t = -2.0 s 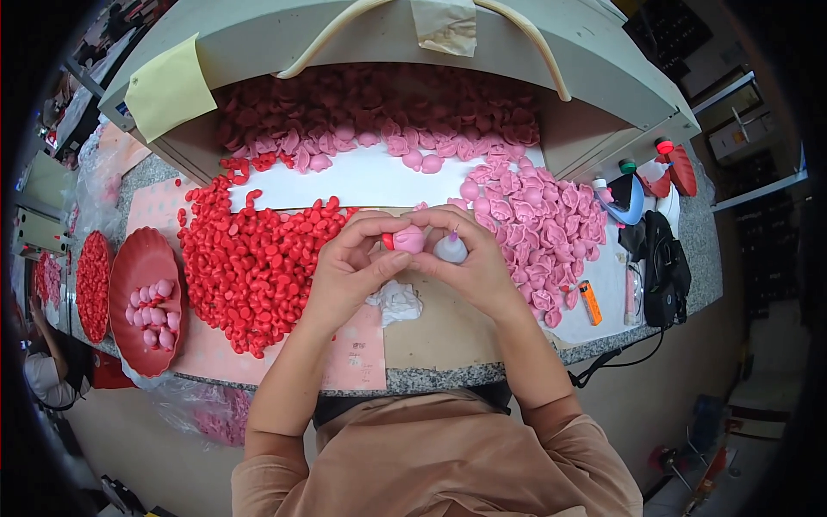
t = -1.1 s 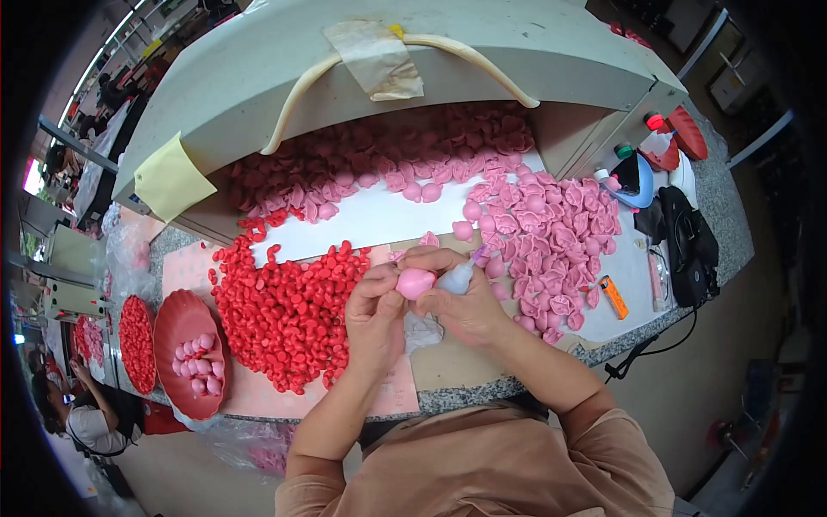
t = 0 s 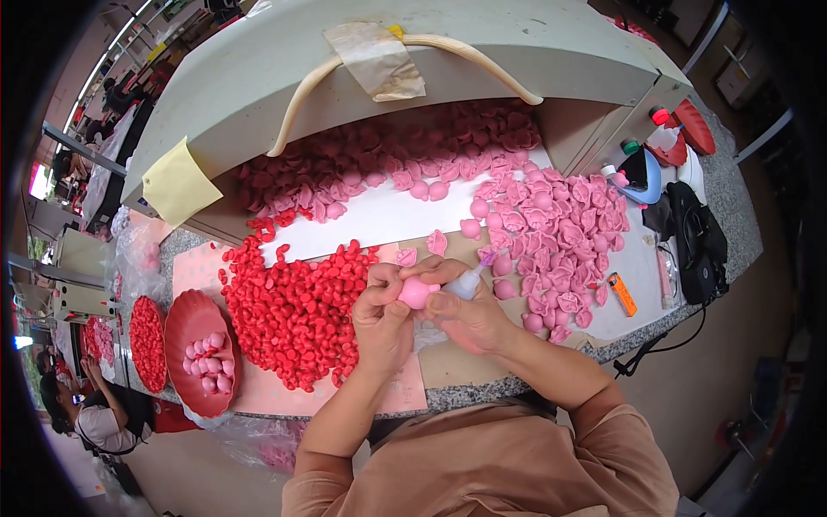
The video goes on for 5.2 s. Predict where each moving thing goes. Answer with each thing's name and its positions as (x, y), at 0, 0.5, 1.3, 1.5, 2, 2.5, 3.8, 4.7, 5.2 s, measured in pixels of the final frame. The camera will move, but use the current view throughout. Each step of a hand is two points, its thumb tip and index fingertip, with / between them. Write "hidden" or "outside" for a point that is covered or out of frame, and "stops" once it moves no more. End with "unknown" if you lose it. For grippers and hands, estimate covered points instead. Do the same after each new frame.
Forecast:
pink round toy with red feet: (416, 292) (414, 283) (437, 275) (431, 278) (415, 280) (414, 273) (414, 257) stops
small glue bottle with purple nozzle: (463, 284) (461, 278) (482, 275) (474, 279) (463, 279) (463, 276) (460, 258) stops
left hand: (398, 309)/(398, 290) (417, 302)/(401, 270) (426, 292)/(414, 269) (432, 294)/(421, 269) (418, 296)/(405, 271) (415, 292)/(402, 264) (404, 271)/(402, 249) (407, 272)/(405, 251) (400, 267)/(399, 251)
right hand: (434, 301)/(425, 280) (427, 293)/(416, 268) (438, 286)/(439, 263) (440, 289)/(436, 264) (422, 290)/(420, 266) (424, 286)/(418, 256) (426, 265)/(419, 245) stops

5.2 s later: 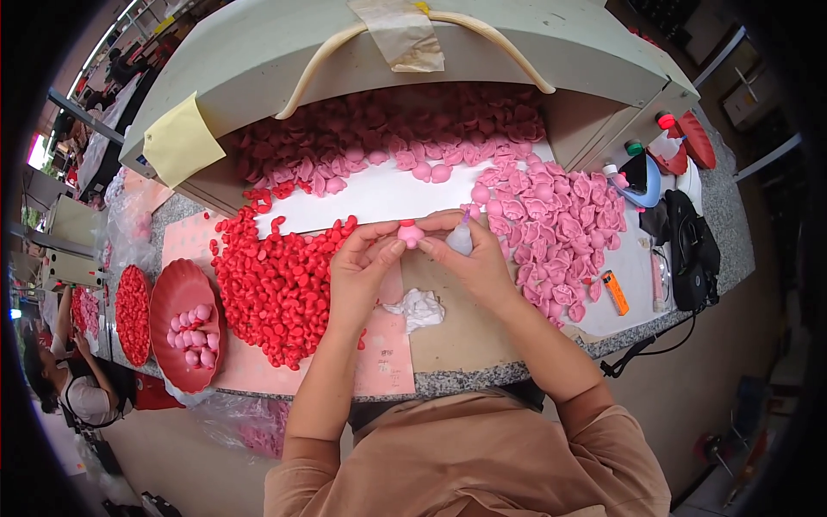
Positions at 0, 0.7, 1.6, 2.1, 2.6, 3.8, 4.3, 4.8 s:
pink round toy with red feet: (410, 234) (409, 233) (404, 239) (397, 235) (392, 232) (412, 252) stops
small glue bottle with purple nozzle: (460, 239) (461, 238) (444, 256) (462, 256) (480, 249) (460, 256) stops
crumpled white tissue: (419, 308) (419, 308) (418, 229) (427, 241) (450, 259) (435, 290) stops
left hand: (398, 245)/(397, 229) (405, 248)/(397, 221) (408, 249)/(403, 215) (400, 247)/(394, 215) (396, 247)/(385, 212) (413, 268)/(404, 240) stops
right hand: (424, 246)/(421, 229) (423, 245)/(420, 230) (430, 255)/(415, 234) (435, 264)/(417, 230) (452, 261)/(437, 230) (424, 264)/(418, 237) stops

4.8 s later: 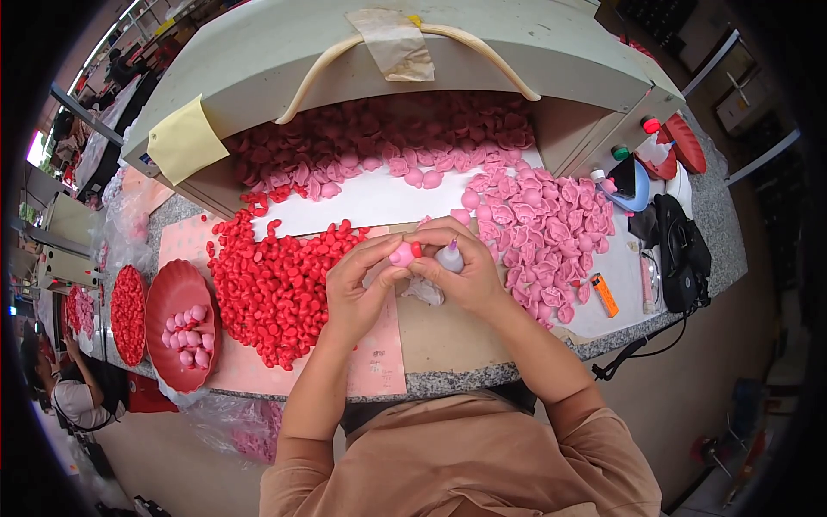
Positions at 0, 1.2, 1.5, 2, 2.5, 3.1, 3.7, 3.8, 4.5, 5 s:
small glue bottle with purple nozzle: (450, 258) (449, 266) (449, 267) (447, 254) (446, 259) (446, 260) (442, 243) stops
left hand: (404, 270)/(395, 242) (396, 270)/(390, 244) (397, 271)/(391, 244) (394, 255)/(398, 229) (395, 265)/(391, 234) (404, 275)/(401, 243) (405, 258)/(395, 229) (405, 256)/(399, 227) (395, 251)/(397, 237) (397, 253)/(397, 241)
right hand: (416, 266)/(410, 241) (411, 272)/(414, 239) (411, 273)/(414, 241) (412, 262)/(418, 232) (411, 271)/(407, 242) (413, 272)/(412, 257) (414, 244)/(406, 232) (418, 241)/(405, 228) (416, 252)/(404, 232) (416, 254)/(404, 235)

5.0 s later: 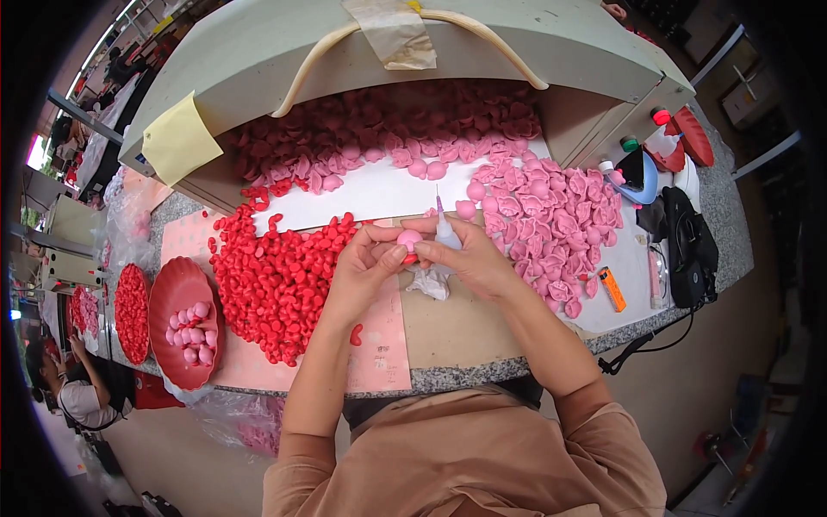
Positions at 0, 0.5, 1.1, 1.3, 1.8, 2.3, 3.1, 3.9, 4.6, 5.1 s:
pink round toy with red feet: (410, 243) (411, 243) (411, 243) (410, 244) (411, 244) (411, 241) (411, 242) (412, 238) (196, 324) (201, 299)
small glue bottle with purple nozzle: (447, 235) (447, 236) (447, 236) (448, 236) (448, 236) (448, 233) (449, 235) (450, 231) (446, 240) (473, 223)
right hand: (420, 248)/(407, 227) (418, 248)/(405, 230) (418, 248)/(406, 231) (419, 247)/(407, 230) (419, 247)/(407, 230) (420, 246)/(409, 228) (422, 245)/(411, 228) (423, 243)/(411, 219) (431, 238)/(434, 236) (445, 223)/(444, 220)

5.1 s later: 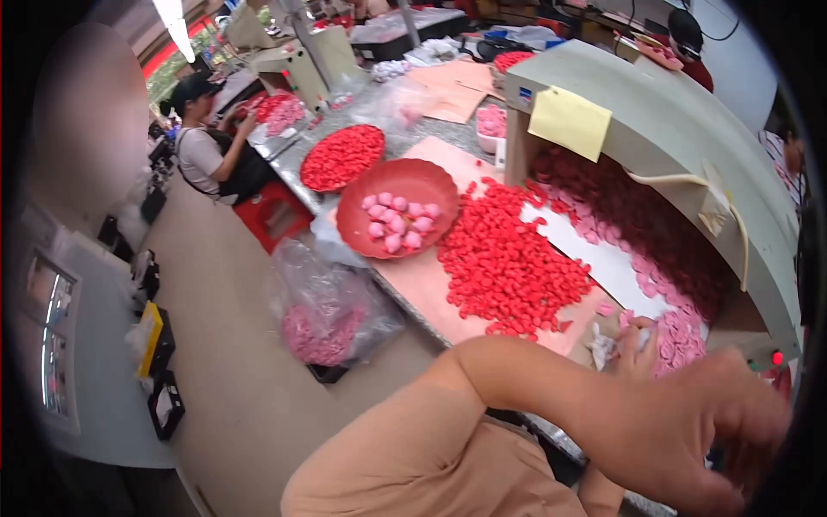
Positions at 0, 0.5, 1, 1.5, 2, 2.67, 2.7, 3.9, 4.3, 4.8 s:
small glue bottle with purple nozzle: (642, 337) (643, 341) (684, 344) (650, 333) (622, 332) (615, 338) (606, 337) (627, 339) (635, 332) (630, 333)
crumpled white tissue: (601, 346) (601, 346) (601, 346) (601, 346) (622, 336) (656, 317) (667, 315) stops
pink plastic half shell: hidden hidden hidden hidden (602, 251) (565, 234) (564, 233) (589, 309) (597, 313) (592, 303)
right hand: (629, 324)/(627, 322) (634, 327)/(637, 324) (675, 322)/(690, 319) (632, 328)/(640, 323) (606, 330)/(615, 324) (593, 333)/(598, 327) (586, 333)/(591, 327) (602, 330)/(615, 319) (614, 318)/(615, 308) (617, 321)/(615, 311)

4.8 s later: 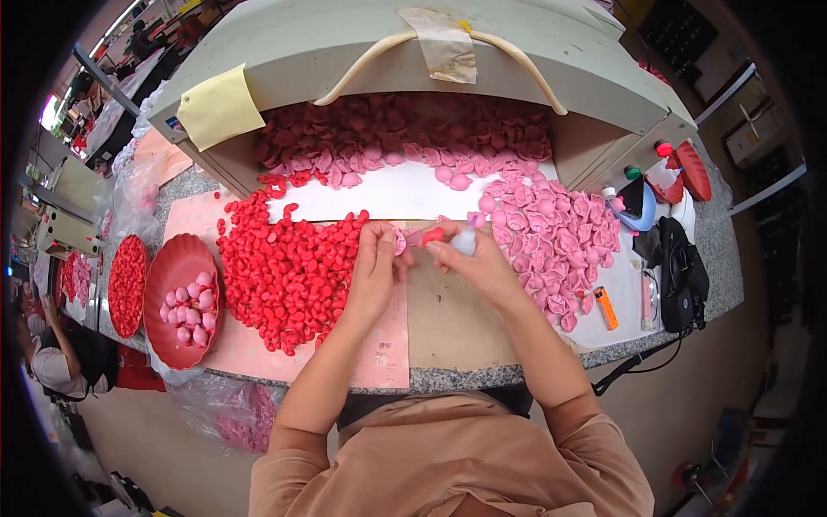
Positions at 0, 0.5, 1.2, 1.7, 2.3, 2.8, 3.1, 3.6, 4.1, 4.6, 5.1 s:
small glue bottle with purple nozzle: (463, 242) (448, 251) (453, 249) (455, 251) (456, 248) (451, 251) (455, 246) (465, 241) (447, 250) (484, 222) (484, 231)
pink plastic half shell: (399, 242) (408, 239) (416, 245) (417, 247) (420, 246) (418, 248) (418, 239) (384, 221) (400, 231) (403, 239) (413, 247)
small red plastic feet piece: (433, 237) (418, 247) (426, 245) (428, 245) (429, 245) (427, 249) (430, 239) (393, 229) (404, 244) (391, 243) (401, 244)
left hand: (388, 234)/(398, 235) (400, 240)/(407, 225) (409, 245)/(422, 235) (410, 250)/(423, 238) (415, 247)/(427, 234) (409, 251)/(424, 240) (411, 252)/(408, 218) (374, 228)/(383, 204) (384, 231)/(402, 216) (378, 228)/(404, 219) (387, 230)/(416, 225)
right hand: (436, 243)/(430, 231) (419, 257)/(417, 241) (422, 255)/(417, 249) (426, 254)/(418, 246) (426, 255)/(421, 252) (422, 257)/(417, 253) (429, 243)/(422, 241) (436, 241)/(435, 238) (428, 262)/(436, 243) (479, 225)/(480, 216) (470, 232)/(482, 227)

